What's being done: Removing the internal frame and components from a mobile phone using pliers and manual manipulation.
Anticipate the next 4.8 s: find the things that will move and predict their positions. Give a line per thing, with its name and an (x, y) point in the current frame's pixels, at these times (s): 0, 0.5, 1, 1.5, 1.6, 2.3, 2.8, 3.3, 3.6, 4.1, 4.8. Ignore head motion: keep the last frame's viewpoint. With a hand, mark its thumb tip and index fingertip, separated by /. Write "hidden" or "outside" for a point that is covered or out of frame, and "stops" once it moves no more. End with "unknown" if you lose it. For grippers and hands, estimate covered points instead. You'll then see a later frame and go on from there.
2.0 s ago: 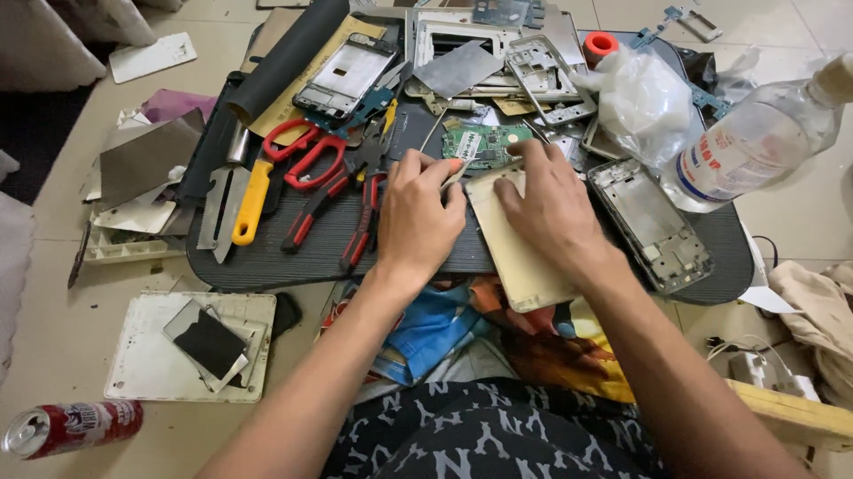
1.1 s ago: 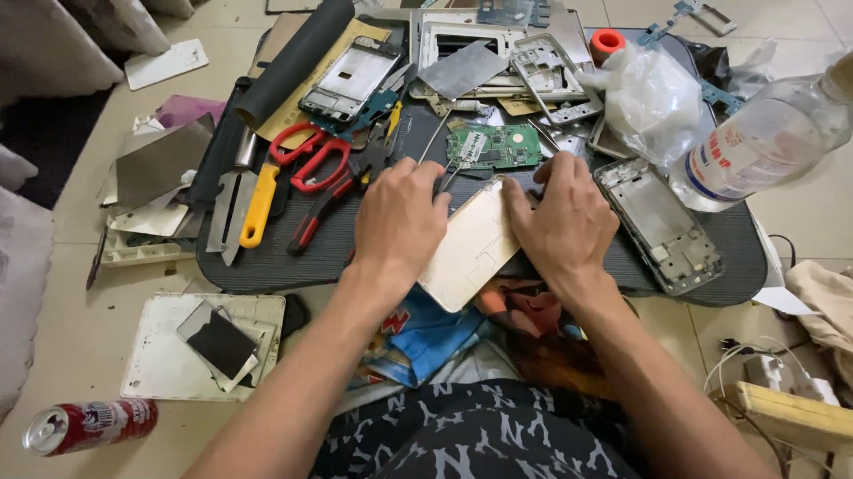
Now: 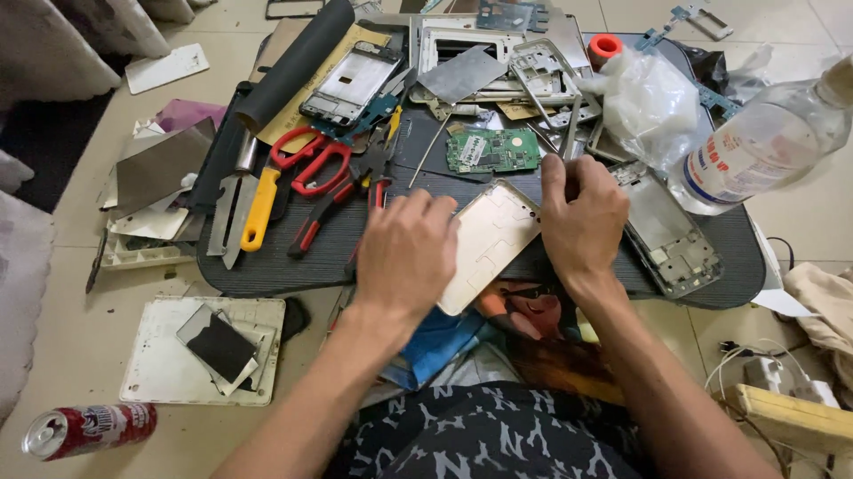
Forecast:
gold phone back cover: (480, 246) (480, 246) (480, 246) (480, 246) (480, 246) (480, 246) (453, 235) stops
metal tweezers: (572, 140) (574, 146) (563, 157) (567, 151) stops
small dark pry tool: hidden hidden hidden hidden hidden (499, 175) (573, 154) (537, 162) (524, 167) (521, 165) (512, 161)
left hand: (451, 223)/(451, 209) (395, 209)/(399, 192) (408, 231)/(407, 194) (405, 218)/(407, 193) (411, 211)/(409, 186) (477, 188)/(476, 175) (515, 237)/(465, 195) (506, 235)/(476, 200) (496, 236)/(475, 201) (501, 233)/(476, 200) (497, 231)/(478, 194)
right hand: (549, 156)/(553, 184) (559, 174)/(586, 144) (551, 176)/(578, 152) (515, 187)/(521, 181) (504, 194)/(507, 188) (523, 183)/(525, 171) (560, 158)/(545, 157) (526, 158)/(521, 177) (512, 164)/(511, 178) (507, 166)/(505, 173) (502, 164)/(500, 177)

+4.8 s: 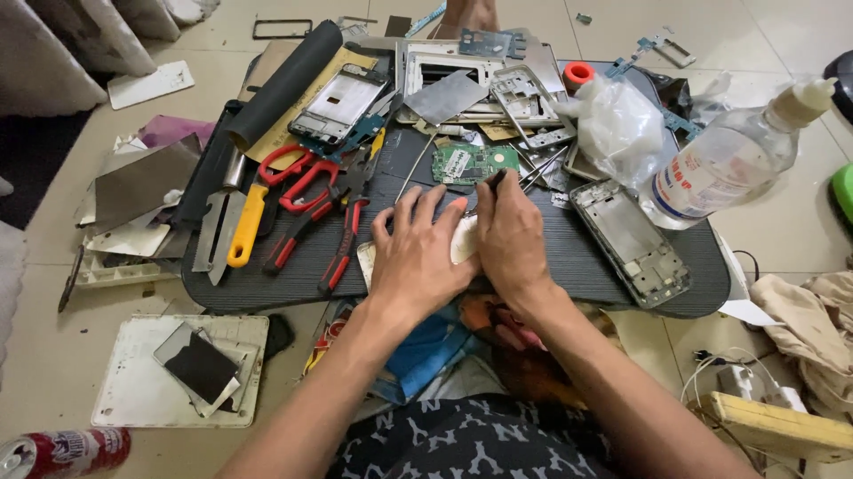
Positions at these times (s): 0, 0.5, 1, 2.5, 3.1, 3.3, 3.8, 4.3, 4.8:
red and black pliers: (336, 209) (341, 204) (345, 205) (470, 206) (470, 207) (470, 205) (469, 191) (472, 191) (476, 173)
left hand: (480, 244)/(463, 210) (376, 214)/(353, 191) (362, 224)/(326, 195) (448, 257)/(453, 194) (460, 255)/(463, 198) (460, 253)/(460, 200) (457, 240)/(457, 188) (455, 241)/(457, 190) (463, 224)/(462, 154)
right hand: (485, 182)/(484, 194) (481, 181)/(480, 199) (483, 180)/(480, 198) (478, 195)/(476, 199) (472, 207)/(475, 194) (474, 206)/(478, 192) (470, 201)/(470, 196) stops

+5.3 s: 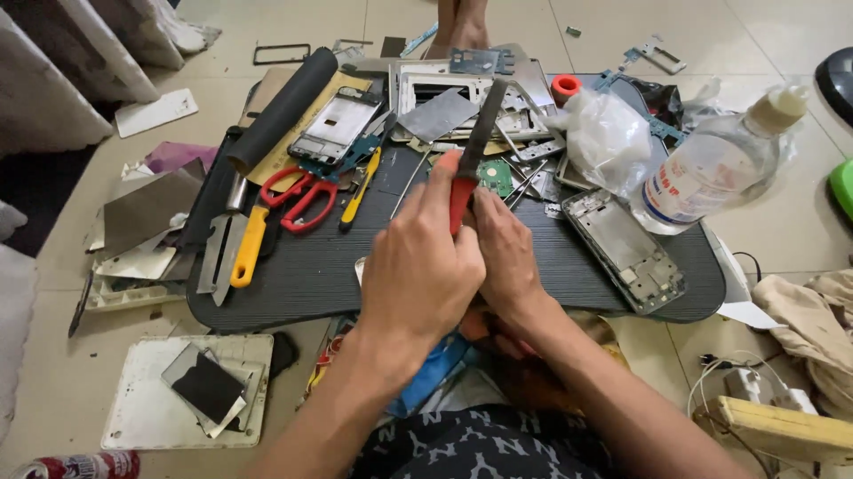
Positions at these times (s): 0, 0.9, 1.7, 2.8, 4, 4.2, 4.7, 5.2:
red and black pliers: (465, 177) (462, 205) (378, 193) (368, 213) stops
small dark pry tool: hidden hidden (476, 197) (466, 204) (458, 205) (456, 206) (462, 211) (459, 213)
left hand: (459, 236)/(457, 159) (448, 251)/(452, 199) (384, 222)/(373, 182) (462, 181)/(459, 198) (446, 209)/(447, 203) (447, 211)/(450, 207) (449, 217)/(454, 213) (459, 231)/(459, 224)
right hand: (461, 211)/(463, 206) (465, 208)/(471, 206) (467, 201)/(473, 216) (460, 214)/(466, 213) (470, 225)/(464, 220) stops

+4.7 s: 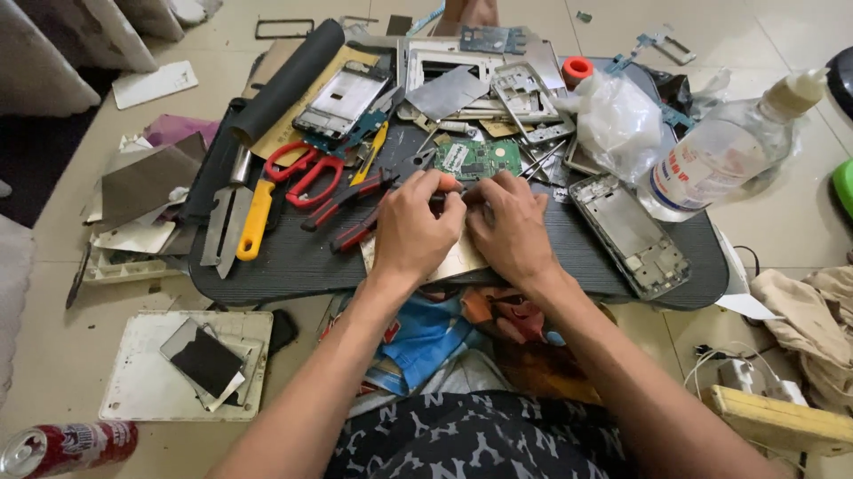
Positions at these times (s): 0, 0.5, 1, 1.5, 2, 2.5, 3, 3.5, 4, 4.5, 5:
left hand: (454, 199)/(458, 195) (463, 214)/(464, 207) (451, 209)/(457, 201) (454, 216)/(452, 207) (463, 216)/(461, 208) (466, 212)/(461, 207) (462, 215)/(461, 207) (463, 213)/(460, 207) stops
right hand: (473, 212)/(468, 204) (473, 211)/(469, 203) (471, 209)/(464, 205) (470, 208)/(467, 205) (476, 209)/(467, 205) (471, 208)/(468, 204) (478, 205)/(472, 184) (477, 198)/(482, 175) (476, 199)/(476, 184) (473, 200)/(479, 173) (486, 197)/(478, 175)

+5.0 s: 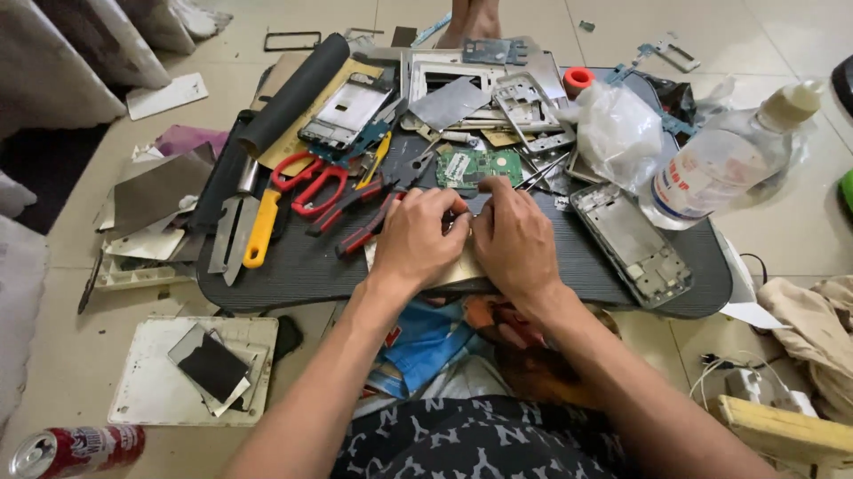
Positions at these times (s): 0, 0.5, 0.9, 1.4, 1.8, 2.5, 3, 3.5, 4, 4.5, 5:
gold phone back cover: (440, 258) (442, 250) (445, 252) (441, 252) (444, 250) (580, 220) (601, 223) (619, 235) stops
silver phone mid-frame with black edges: (348, 113) (348, 113) (348, 113) (348, 113) (348, 113) (348, 113) (348, 113) (349, 108) (355, 102) (437, 144) (493, 202)
left hand: (470, 219)/(464, 217) (472, 222)/(465, 226) (469, 213)/(462, 218) (470, 213)/(463, 216) (449, 179)/(448, 188) (442, 201)/(443, 204) (429, 190)/(435, 162) (359, 145)/(337, 117) (363, 136)/(320, 107) (448, 199)/(394, 143) (449, 210)/(435, 200)
right hand: (487, 205)/(478, 185) (492, 197)/(485, 187) (510, 190)/(496, 184) (502, 191)/(487, 186) (442, 278)/(445, 216) (544, 263)/(629, 217) (568, 243)/(629, 207) (480, 231)/(482, 210) (483, 233)/(488, 222) (541, 171)/(504, 184) (529, 196)/(520, 197)

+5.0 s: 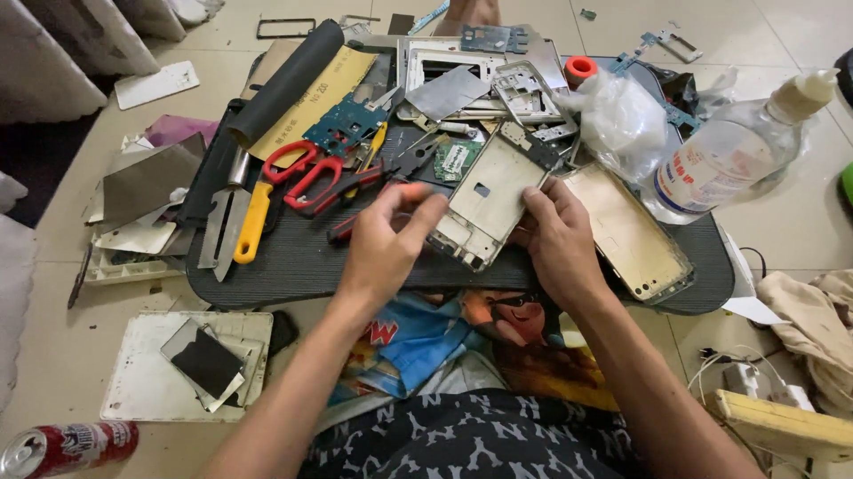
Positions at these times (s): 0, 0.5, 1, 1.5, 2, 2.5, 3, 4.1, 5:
silver phone mid-frame with black edges: (493, 196) (498, 243) (517, 269) (528, 272) (523, 268) (523, 270) (522, 271) (509, 262) (513, 249)
razor blade: (456, 158) (456, 158) (456, 158) (456, 158) (458, 150) hidden hidden (441, 188) (439, 203)
left hand: (448, 204)/(434, 194) (414, 210)/(428, 191) (434, 204)/(439, 200) (432, 229)/(434, 217) (461, 161)/(438, 158) (448, 158)/(435, 160) (449, 156)/(459, 149) (442, 203)/(440, 193) (437, 211)/(438, 218)
right hand: (530, 189)/(521, 190) (520, 212)/(510, 205) (496, 224)/(512, 219) (503, 232)/(524, 210) (498, 225)/(519, 208) (503, 227)/(523, 211) (501, 228)/(521, 211) (458, 232)/(510, 199) (467, 242)/(506, 185)

